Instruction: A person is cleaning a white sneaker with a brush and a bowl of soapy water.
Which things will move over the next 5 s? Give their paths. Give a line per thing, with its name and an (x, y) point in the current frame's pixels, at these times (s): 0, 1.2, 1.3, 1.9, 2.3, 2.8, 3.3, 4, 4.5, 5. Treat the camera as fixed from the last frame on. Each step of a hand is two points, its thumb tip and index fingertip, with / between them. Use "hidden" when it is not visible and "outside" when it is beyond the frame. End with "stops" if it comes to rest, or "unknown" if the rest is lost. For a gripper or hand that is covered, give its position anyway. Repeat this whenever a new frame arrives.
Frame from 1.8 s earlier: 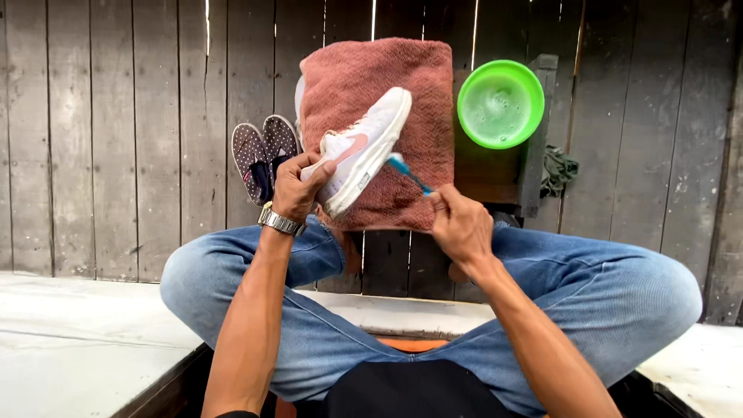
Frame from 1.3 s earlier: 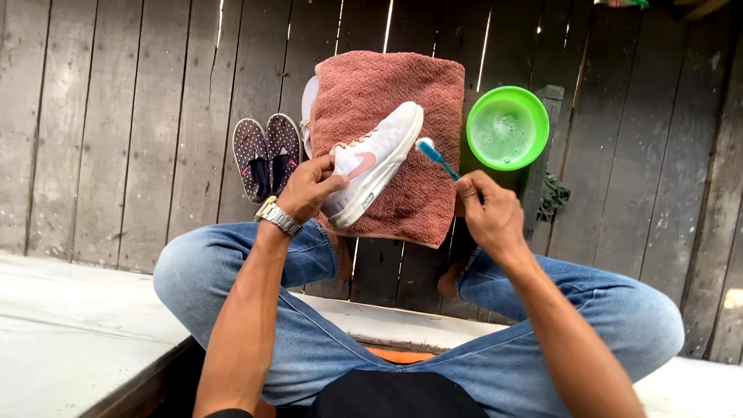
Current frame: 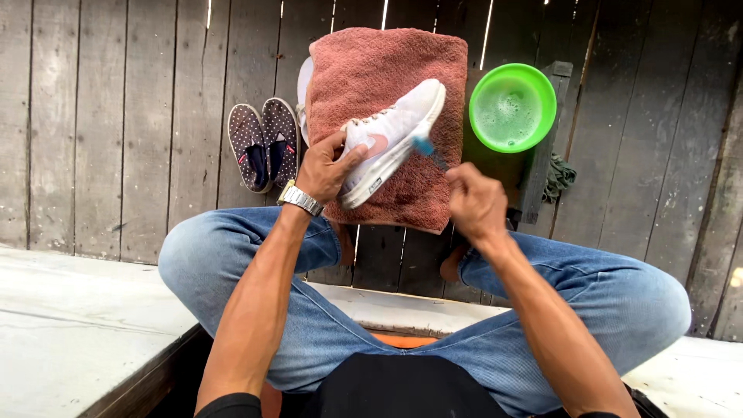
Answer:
blue toothbrush: (439, 161) (423, 173) (439, 160) (423, 174) (430, 168) (415, 182) (411, 190) (425, 172) stops
right hand: (457, 176)/(448, 178) (444, 185)/(435, 188) (453, 174)/(447, 180) (437, 191)/(429, 196) (446, 181)/(439, 187) (433, 194)/(426, 198) (428, 200)/(425, 206) (441, 185)/(436, 192) (440, 185)/(441, 197) (441, 184)/(445, 196)

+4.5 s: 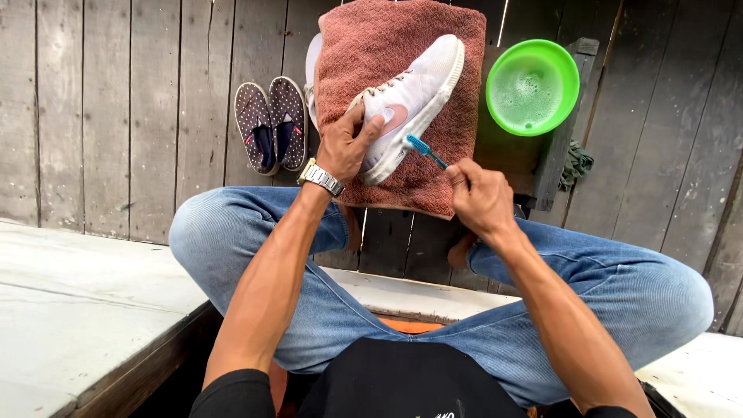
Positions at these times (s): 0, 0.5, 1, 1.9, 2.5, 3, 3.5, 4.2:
white sneaker with pink swoosh: (406, 106) (407, 108) (404, 109) (406, 108) (407, 107) (396, 121) (394, 132) (395, 131)
blue toothbrush: (435, 159) (437, 159) (425, 174) (432, 164) (424, 172) (438, 151) (459, 144) (452, 157)
left hand: (382, 115)/(378, 129) (382, 122)/(373, 133) (379, 123)/(374, 131) (379, 121)/(375, 127) (378, 116)/(373, 125) (366, 116)/(363, 125) (368, 129)/(362, 137) (370, 128)/(362, 136)
right hand: (453, 168)/(454, 181) (454, 167)/(458, 179) (445, 186)/(441, 190) (450, 179)/(447, 184) (443, 183)/(438, 188) (454, 159)/(454, 173) (477, 158)/(471, 167) (467, 166)/(467, 182)

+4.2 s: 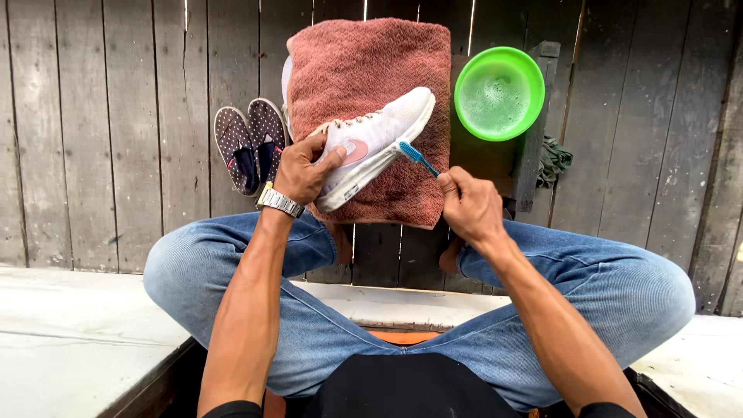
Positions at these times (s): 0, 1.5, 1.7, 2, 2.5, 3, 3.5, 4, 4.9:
blue toothbrush: (427, 166) (440, 155) (447, 145) (443, 152) (446, 147) (449, 145) (446, 146) (442, 150) (420, 167)
right hand: (442, 174)/(445, 189) (454, 166)/(453, 179) (462, 157)/(464, 173) (456, 165)/(455, 176) (459, 161)/(458, 172) (460, 158)/(462, 173) (462, 159)/(460, 171) (457, 163)/(455, 172) (436, 178)/(429, 183)

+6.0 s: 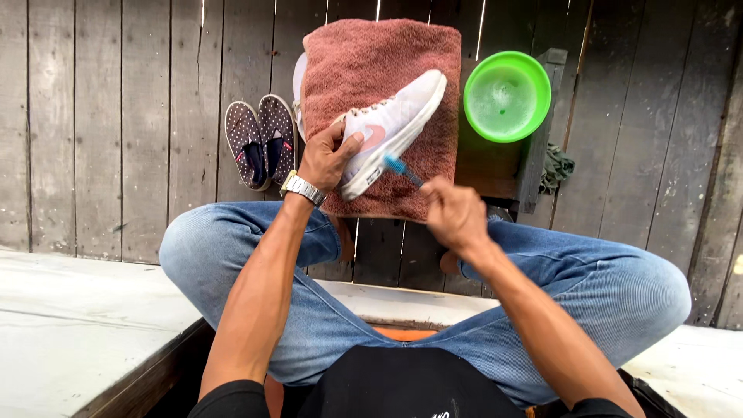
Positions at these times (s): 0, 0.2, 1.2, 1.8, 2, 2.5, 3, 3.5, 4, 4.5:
white sneaker with pink swoosh: (388, 131) (389, 131) (391, 129) (393, 130) (390, 132) (390, 132) (388, 133) (374, 144) stops
blue toothbrush: (412, 176) (435, 155) (425, 160) (433, 159) (432, 158) (430, 161) (431, 164) (439, 158) (448, 151) (454, 145)
left hand: (362, 130)/(360, 140) (362, 130)/(362, 137) (363, 129)/(360, 140) (364, 130)/(363, 136) (363, 131)/(362, 138) (366, 133)/(362, 142) (368, 136)/(362, 144) (348, 148)/(337, 152) (345, 154)/(331, 159) (345, 153)/(330, 160)
right hand: (433, 192)/(423, 192) (448, 176)/(437, 177) (446, 176)/(437, 178) (446, 183)/(435, 181) (450, 172)/(444, 178) (450, 175)/(441, 177) (446, 171)/(448, 185) (456, 168)/(452, 180) (462, 163)/(459, 182) (467, 155)/(463, 178)

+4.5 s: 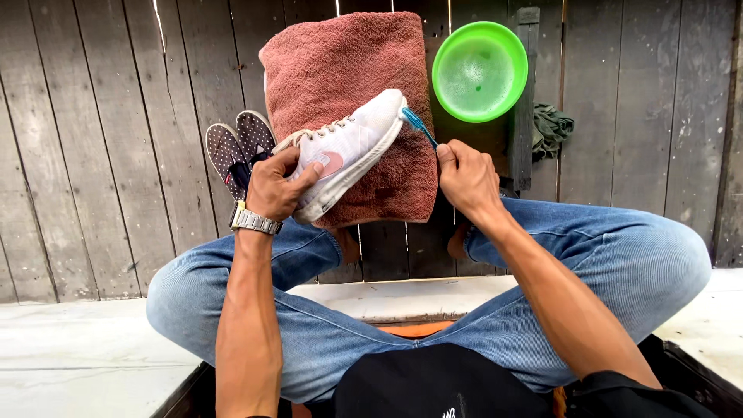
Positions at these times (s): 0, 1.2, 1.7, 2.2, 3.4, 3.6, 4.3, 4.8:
white sneaker with pink swoosh: (346, 153) (344, 151) (346, 153) (345, 151) (357, 130) (363, 128) (369, 137) (363, 164)
blue toothbrush: (428, 136) (427, 143) (425, 152) (418, 156) (398, 160) (403, 165) (405, 190) (429, 181)
left hand: (318, 165)/(305, 175) (319, 164)/(308, 169) (319, 164)/(308, 169) (321, 161)/(311, 167) (331, 135)/(335, 142) (339, 134)/(338, 143) (358, 148)/(357, 146) (366, 172)/(364, 144)
right hand: (443, 144)/(445, 168) (442, 153)/(445, 173) (441, 161)/(445, 181) (439, 166)/(438, 182) (416, 165)/(425, 180) (420, 181)/(419, 186) (426, 193)/(440, 204) (437, 171)/(463, 179)

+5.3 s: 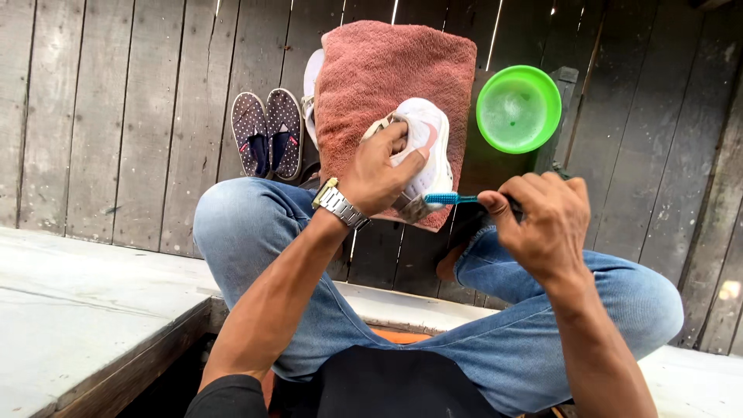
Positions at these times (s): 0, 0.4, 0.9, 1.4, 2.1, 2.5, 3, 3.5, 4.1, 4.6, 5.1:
blue toothbrush: (469, 199) (482, 188) (481, 191) (485, 190) (464, 205) (458, 207) (464, 204) (474, 194) (452, 214) (452, 215) (464, 205)
right hand: (479, 194)/(502, 204) (493, 177)/(514, 192) (493, 175)/(519, 192) (498, 176)/(526, 193) (478, 186)/(505, 202) (470, 186)/(502, 206) (473, 184)/(505, 200) (491, 172)/(516, 190) (460, 199)/(499, 211) (460, 200)/(496, 209) (473, 184)/(504, 202)

